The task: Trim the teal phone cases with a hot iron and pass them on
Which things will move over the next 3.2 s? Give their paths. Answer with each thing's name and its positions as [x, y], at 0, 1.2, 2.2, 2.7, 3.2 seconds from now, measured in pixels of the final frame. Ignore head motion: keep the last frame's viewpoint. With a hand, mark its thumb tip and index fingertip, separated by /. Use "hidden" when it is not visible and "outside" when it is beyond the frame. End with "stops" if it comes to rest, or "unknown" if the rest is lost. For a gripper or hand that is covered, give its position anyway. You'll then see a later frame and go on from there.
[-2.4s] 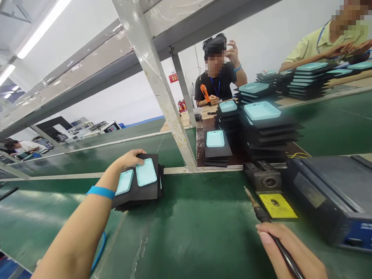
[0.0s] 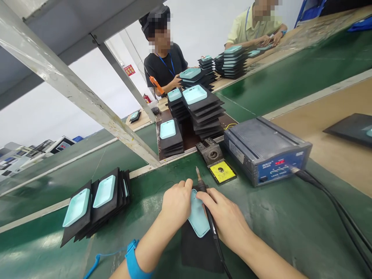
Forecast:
soldering iron: [208, 209] [218, 206] [191, 204] [190, 207] [193, 203]
left hand: [184, 197]/[190, 190] [178, 202]/[180, 194] [183, 212]/[181, 194] stops
right hand: [210, 207]/[197, 198] [205, 201]/[202, 196] [187, 200]/[181, 191] [188, 202]/[181, 196] [185, 198]/[182, 192]

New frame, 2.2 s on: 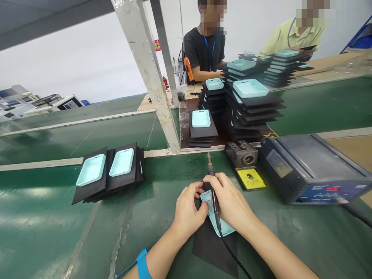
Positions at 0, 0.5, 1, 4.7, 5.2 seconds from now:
teal phone case: [216, 214] [215, 215] [218, 215] [246, 243] [246, 243]
left hand: [202, 203]/[204, 185] [202, 204]/[205, 189] [203, 204]/[205, 186] [210, 201]/[222, 207] [208, 201]/[221, 207]

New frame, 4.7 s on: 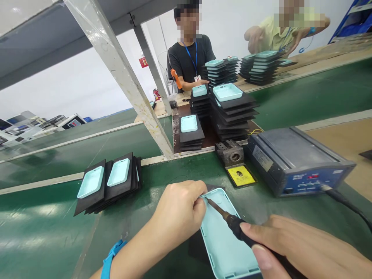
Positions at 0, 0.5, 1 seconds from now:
teal phone case: [224, 236] [224, 236] [206, 220]
left hand: [193, 201]/[204, 205] [192, 201]/[203, 205] [195, 193]/[201, 199]

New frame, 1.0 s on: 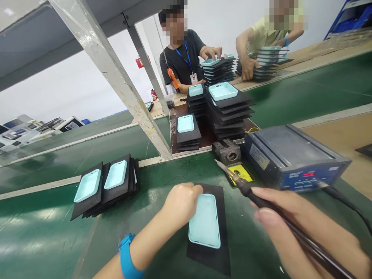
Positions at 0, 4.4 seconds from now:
soldering iron: [267, 207] [243, 197]
teal phone case: [204, 221] [180, 119]
teal phone case: [116, 174] [180, 212]
black foam sheet: [116, 181] [187, 224]
left hand: [192, 194]/[198, 200] [175, 193]/[181, 190]
right hand: [258, 207]/[248, 193] [233, 205]/[234, 200]

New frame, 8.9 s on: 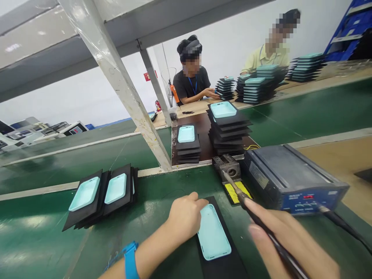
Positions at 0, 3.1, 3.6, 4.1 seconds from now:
teal phone case: [212, 232] [187, 132] stops
teal phone case: [115, 188] [115, 188] [117, 192] [140, 204]
black foam sheet: [117, 195] [117, 195] [116, 199] [151, 221]
left hand: [193, 209]/[208, 202] [125, 159]/[130, 158] [124, 177]/[124, 170] [142, 190]/[148, 185]

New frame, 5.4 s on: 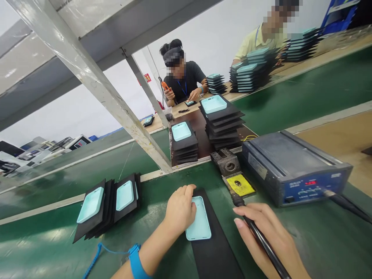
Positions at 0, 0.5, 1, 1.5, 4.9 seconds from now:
soldering iron: [251, 225] [242, 224] [241, 226] [205, 215] hidden
teal phone case: [198, 219] [197, 219] [197, 219] [195, 219] [220, 264]
left hand: [190, 204]/[195, 190] [189, 202]/[197, 189] [189, 199]/[198, 187] [191, 195]/[192, 188] [191, 225]/[230, 218]
right hand: [241, 221]/[236, 211] [236, 221]/[226, 208] [234, 221]/[224, 208] [202, 211]/[194, 204] unknown

